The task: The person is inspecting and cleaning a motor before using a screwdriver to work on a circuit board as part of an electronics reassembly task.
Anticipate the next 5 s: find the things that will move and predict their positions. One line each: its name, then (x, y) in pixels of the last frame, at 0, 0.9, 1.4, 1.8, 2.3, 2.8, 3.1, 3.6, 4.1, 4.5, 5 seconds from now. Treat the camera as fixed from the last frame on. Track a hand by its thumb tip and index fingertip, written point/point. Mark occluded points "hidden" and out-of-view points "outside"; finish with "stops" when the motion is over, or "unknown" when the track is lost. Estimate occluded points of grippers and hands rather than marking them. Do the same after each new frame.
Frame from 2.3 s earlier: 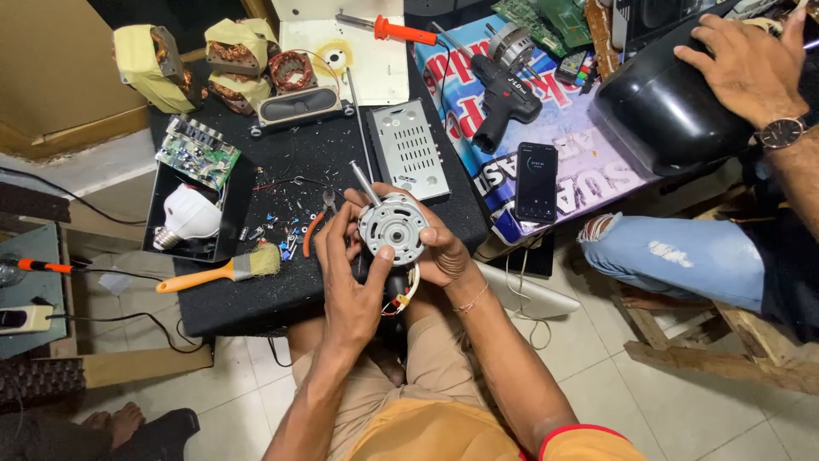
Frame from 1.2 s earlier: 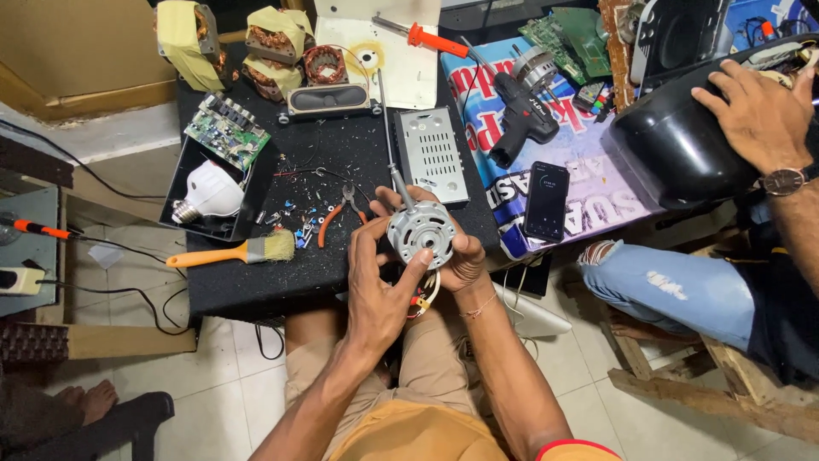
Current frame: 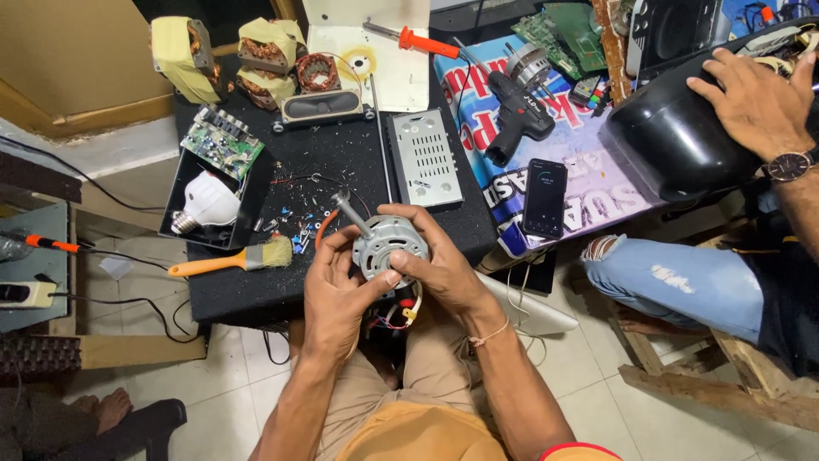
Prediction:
silver electric fan motor with wires: (389, 250) (331, 292) (343, 281) (345, 288) (329, 317) (294, 367) (303, 371) (302, 368) (304, 353) (321, 335) (327, 326)
small metal screw: hidden hidden hidden hidden hidden hidden hidden hidden (297, 231) (337, 305) (358, 326)
left hand: (409, 282)/(365, 232) (330, 316)/(314, 284) (357, 306)/(311, 272) (374, 314)/(314, 271) (336, 341)/(332, 295) (261, 399)/(290, 341) (268, 398)/(302, 343) (265, 395)/(303, 340) (259, 378)/(304, 326) (271, 350)/(347, 311) (286, 348)/(326, 300)
right hand: (397, 259)/(383, 208) (326, 306)/(329, 254) (355, 293)/(344, 243) (369, 306)/(349, 247) (335, 351)/(332, 277) (300, 229)/(290, 216) (293, 236)/(277, 228) (304, 240)/(303, 234) (311, 231)/(309, 221) (353, 319)/(351, 301) (365, 327)/(365, 320)

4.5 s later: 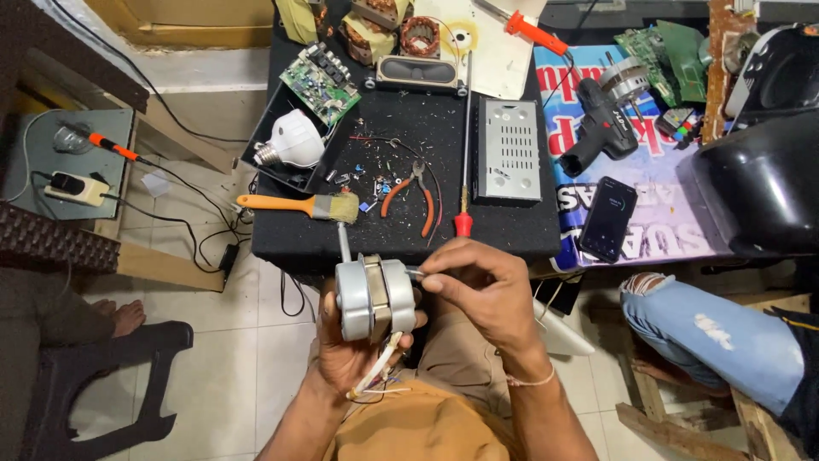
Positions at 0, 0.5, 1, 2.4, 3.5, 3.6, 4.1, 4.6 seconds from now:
silver electric fan motor with wires: (374, 297) (388, 290) (387, 283) (400, 285) stops
small metal screw: (415, 271) (431, 296) (430, 287) (438, 281) stops
left hand: (326, 299)/(401, 281) (350, 300)/(387, 264) (355, 300)/(385, 258) (381, 299)/(386, 234) (378, 308)/(394, 246) (382, 309)/(394, 247) (393, 317)/(385, 236) (380, 305)/(384, 237)
right hand: (426, 288)/(430, 270) (438, 300)/(441, 292) (435, 291)/(437, 283) (443, 281)/(437, 279) stops

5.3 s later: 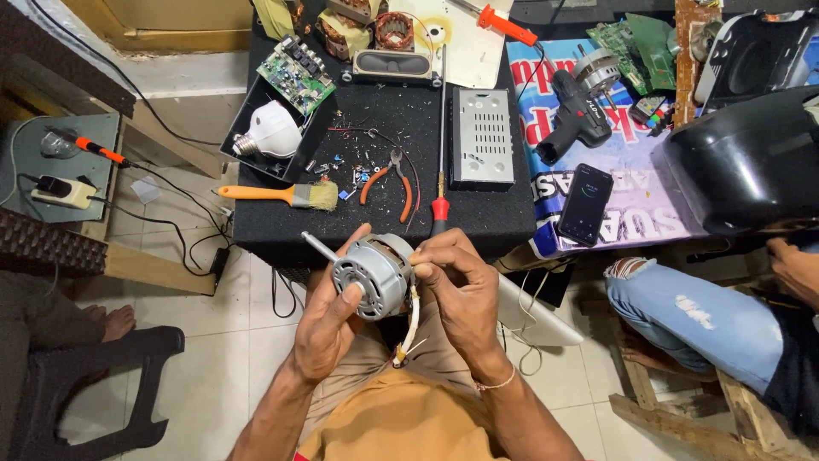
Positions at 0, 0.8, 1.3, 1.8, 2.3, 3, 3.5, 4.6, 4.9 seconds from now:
silver electric fan motor with wires: (372, 274) (368, 272) (367, 271) (366, 268) (385, 260) (438, 230) (455, 220) (443, 188) (416, 159)
left hand: (352, 286)/(359, 227) (349, 284)/(364, 231) (354, 283)/(364, 230) (353, 274)/(359, 223) (358, 265)/(385, 231) (439, 247)/(419, 196) (427, 226)/(418, 181) (364, 182)/(364, 175) (369, 178)/(372, 179)
right hand: (413, 266)/(409, 262) (410, 267)/(406, 261) (409, 263)/(405, 258) (410, 262)/(398, 250) (420, 272)/(418, 260) (429, 269)/(475, 219) (453, 240)/(491, 210) (429, 201)/(475, 178) (405, 171)/(445, 142)

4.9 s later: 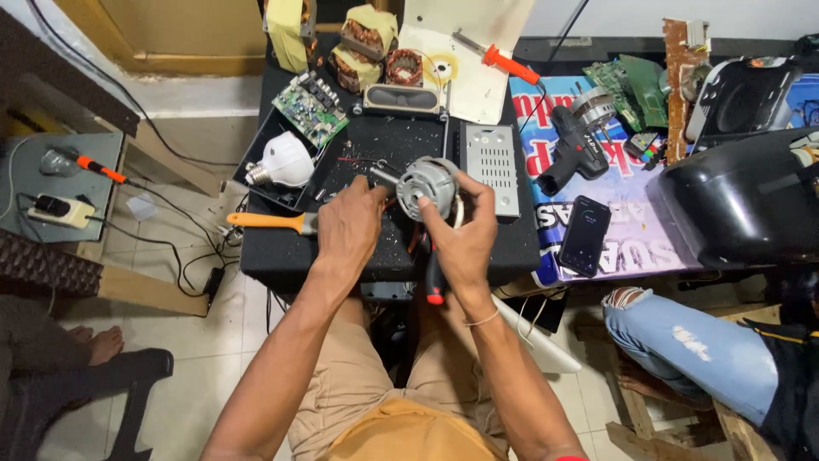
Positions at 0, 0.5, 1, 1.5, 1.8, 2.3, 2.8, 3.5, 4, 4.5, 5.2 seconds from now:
silver electric fan motor with wires: (427, 188) (420, 193) (417, 197) (417, 202) (420, 201) (426, 199) (424, 201) (423, 200) (425, 198) (427, 200) (419, 200)
left hand: (378, 202)/(381, 204) (382, 198)/(372, 202) (402, 218)/(403, 211) (399, 223)/(400, 211) (400, 219)/(401, 210) (408, 212)/(408, 204) (402, 211)/(406, 199) (418, 214)/(418, 205) (419, 214)/(418, 206) (419, 221)/(418, 210) (411, 265)/(412, 251)
right hand: (417, 200)/(456, 173) (409, 208)/(444, 180) (405, 221)/(434, 190) (399, 225)/(432, 200) (405, 224)/(438, 198) (413, 231)/(444, 196) (405, 234)/(440, 205) stops

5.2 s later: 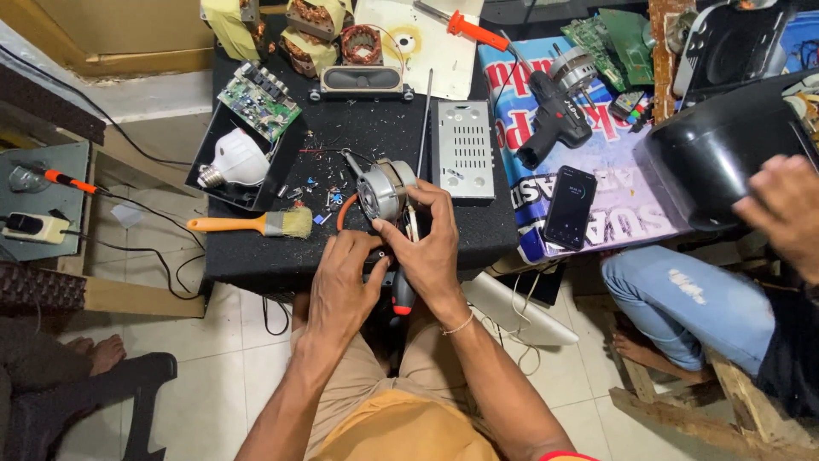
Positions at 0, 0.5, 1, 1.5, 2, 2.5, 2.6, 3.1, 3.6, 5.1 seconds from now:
left hand: (385, 259)/(385, 244) (369, 238)/(368, 231) (384, 208)/(394, 197) (387, 207)/(395, 196) (390, 211)/(393, 202) (366, 223)/(371, 209) (362, 229)/(370, 213) (367, 226)/(361, 204) (356, 216)/(360, 217) (337, 213)/(335, 200)
right hand: (374, 224)/(407, 192) (373, 224)/(408, 192) (379, 227)/(406, 193) (378, 226)/(405, 194) (380, 227)/(408, 195) (379, 226)/(411, 194) (380, 225)/(412, 193) (377, 224)/(409, 192) (375, 228)/(410, 193) (411, 215)/(418, 199)

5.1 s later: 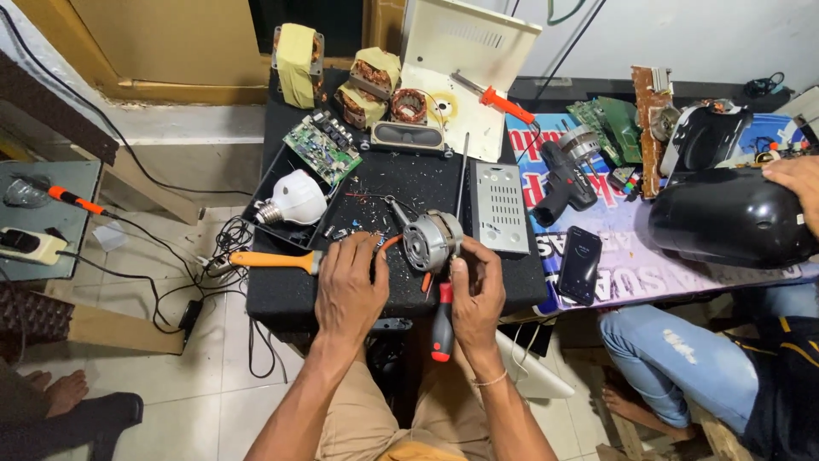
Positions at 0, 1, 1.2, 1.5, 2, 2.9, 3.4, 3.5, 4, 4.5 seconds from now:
left hand: (381, 253)/(380, 240) (384, 257)/(383, 242) (383, 258)/(376, 236) (376, 257)/(369, 233) (397, 252)/(394, 232) (392, 252)/(390, 236) (379, 347)/(382, 334) (383, 369)/(381, 348) (372, 332)/(357, 344) (357, 332)/(345, 341)
right hand: (456, 261)/(462, 246) (494, 272)/(489, 258) (512, 316)/(509, 304) (464, 331)/(460, 323) (350, 346)/(364, 349) (361, 335)/(366, 343) (517, 280)/(515, 273) (639, 253)/(633, 244) outside/(818, 186) (806, 185)/(805, 169)

